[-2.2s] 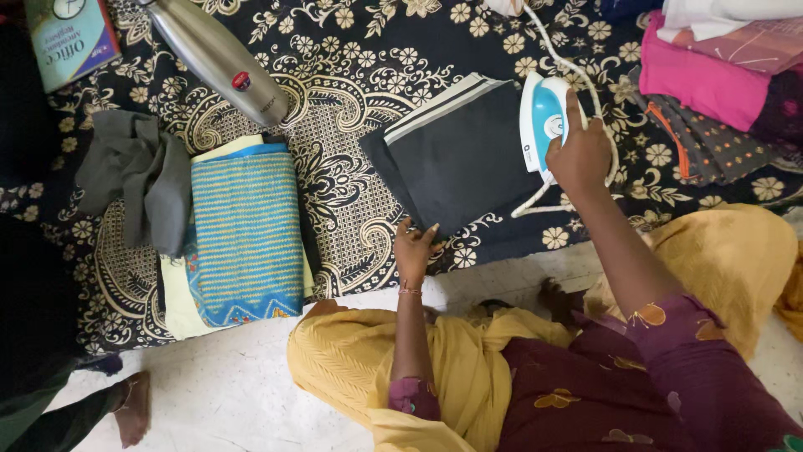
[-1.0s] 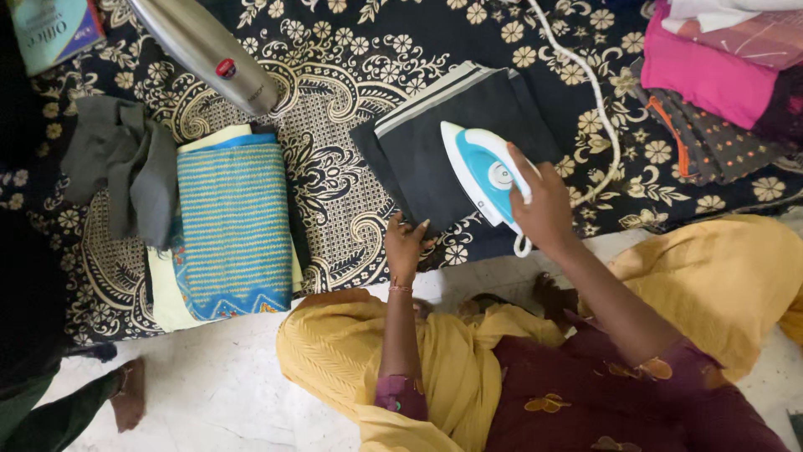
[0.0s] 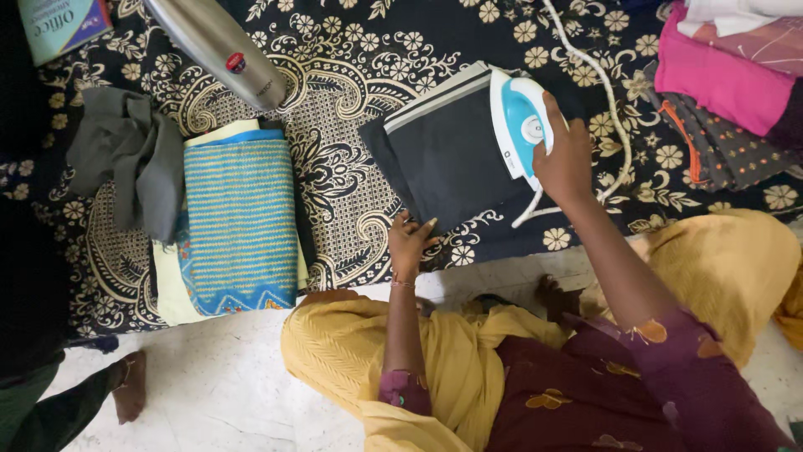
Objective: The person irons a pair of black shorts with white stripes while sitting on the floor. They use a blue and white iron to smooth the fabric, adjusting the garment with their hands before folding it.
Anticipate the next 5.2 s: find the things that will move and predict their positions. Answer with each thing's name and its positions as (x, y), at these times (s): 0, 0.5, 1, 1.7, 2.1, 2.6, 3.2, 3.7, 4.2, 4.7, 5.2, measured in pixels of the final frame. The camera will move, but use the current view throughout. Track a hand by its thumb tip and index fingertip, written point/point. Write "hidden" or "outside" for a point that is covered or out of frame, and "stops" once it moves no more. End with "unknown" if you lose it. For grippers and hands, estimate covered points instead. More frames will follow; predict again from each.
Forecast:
blue and white iron: (522, 128) (485, 150) (471, 164) (443, 173) (431, 169) (417, 166) (467, 166) (489, 151) (529, 139) (633, 148) (634, 158)
left hand: (432, 223)/(412, 210) (396, 209)/(410, 214) (415, 215)/(424, 227) (396, 217)/(414, 219) (389, 217)/(414, 219) (383, 216)/(412, 216) (414, 221)/(414, 216) (425, 224)/(410, 216) (415, 224)/(396, 216) (479, 216)/(478, 193) (468, 202)/(466, 175)
right hand: (544, 147)/(549, 92) (501, 172)/(509, 120) (483, 198)/(485, 144) (458, 208)/(442, 157) (434, 206)/(410, 161) (424, 203)/(398, 160) (487, 189)/(479, 138) (512, 179)/(509, 125) (553, 155)/(553, 104) (652, 171)/(675, 124) (596, 200)/(608, 175)

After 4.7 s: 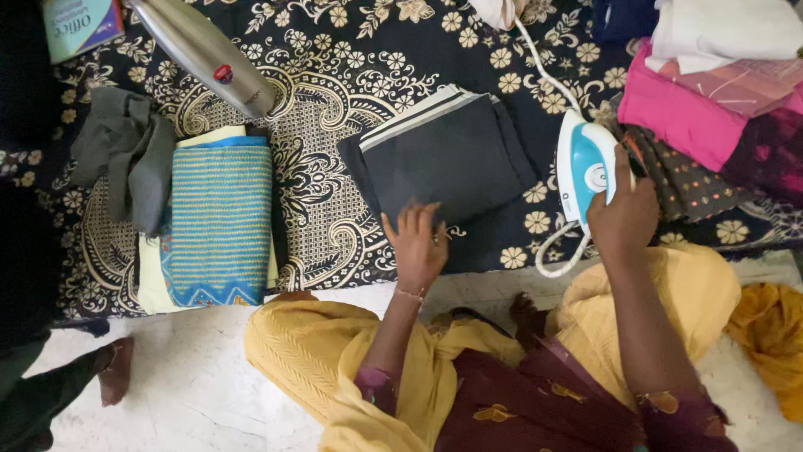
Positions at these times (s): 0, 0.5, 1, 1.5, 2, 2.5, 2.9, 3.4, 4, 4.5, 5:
blue and white iron: (587, 169) (587, 176) (587, 176) (587, 176) (587, 176) (587, 176) (587, 176) (587, 176) (587, 176) (587, 176) (543, 169)
black shorts with white stripes: (437, 159) (437, 159) (449, 199) (206, 209) (225, 223) (172, 222) (246, 245) (192, 233) (191, 242) (212, 209) (208, 211)
left hand: (437, 225)/(435, 204) (434, 213)/(432, 188) (436, 275)/(435, 240) (239, 320)/(226, 314) (277, 287)/(257, 273) (331, 301)/(341, 285) (185, 235)/(200, 200) (53, 342)/(81, 330) (226, 226)/(193, 211) (249, 238)/(223, 223) (495, 225)/(489, 214)
right hand: (604, 192)/(621, 148) (541, 216)/(546, 191) (476, 211)/(490, 184) (205, 189)/(197, 154) (286, 208)/(296, 194) (148, 200)/(172, 173) (193, 206)/(207, 147) (246, 227)/(254, 202) (289, 328)/(285, 306) (512, 186)/(539, 168) (537, 214)/(567, 182)

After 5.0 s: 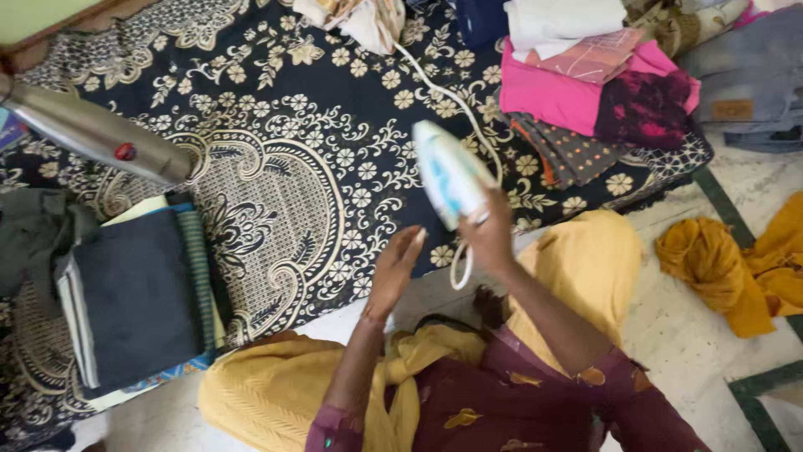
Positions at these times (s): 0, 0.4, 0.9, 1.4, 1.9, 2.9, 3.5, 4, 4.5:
blue and white iron: (453, 176) (401, 238) (431, 222) (486, 177) (485, 185) stops
white folded garment: (567, 23) (567, 23) (567, 23) (567, 23) (567, 23) (429, 137) (383, 239) (379, 234) (397, 231)
left hand: (419, 240)/(414, 229) (416, 229)/(415, 234) (443, 219)/(442, 220) (498, 189)/(485, 184) (427, 206)/(406, 182) (381, 204)/(393, 198) (358, 263)/(355, 248) (408, 276)/(379, 245) (394, 272)/(377, 247)
right hand: (460, 218)/(476, 182) (474, 198)/(487, 182) (599, 165)/(602, 135) (605, 176)/(604, 155) (611, 75)/(616, 52) (466, 137)/(452, 130) (404, 233)/(398, 206) (405, 255)/(417, 211) (433, 256)/(428, 211)

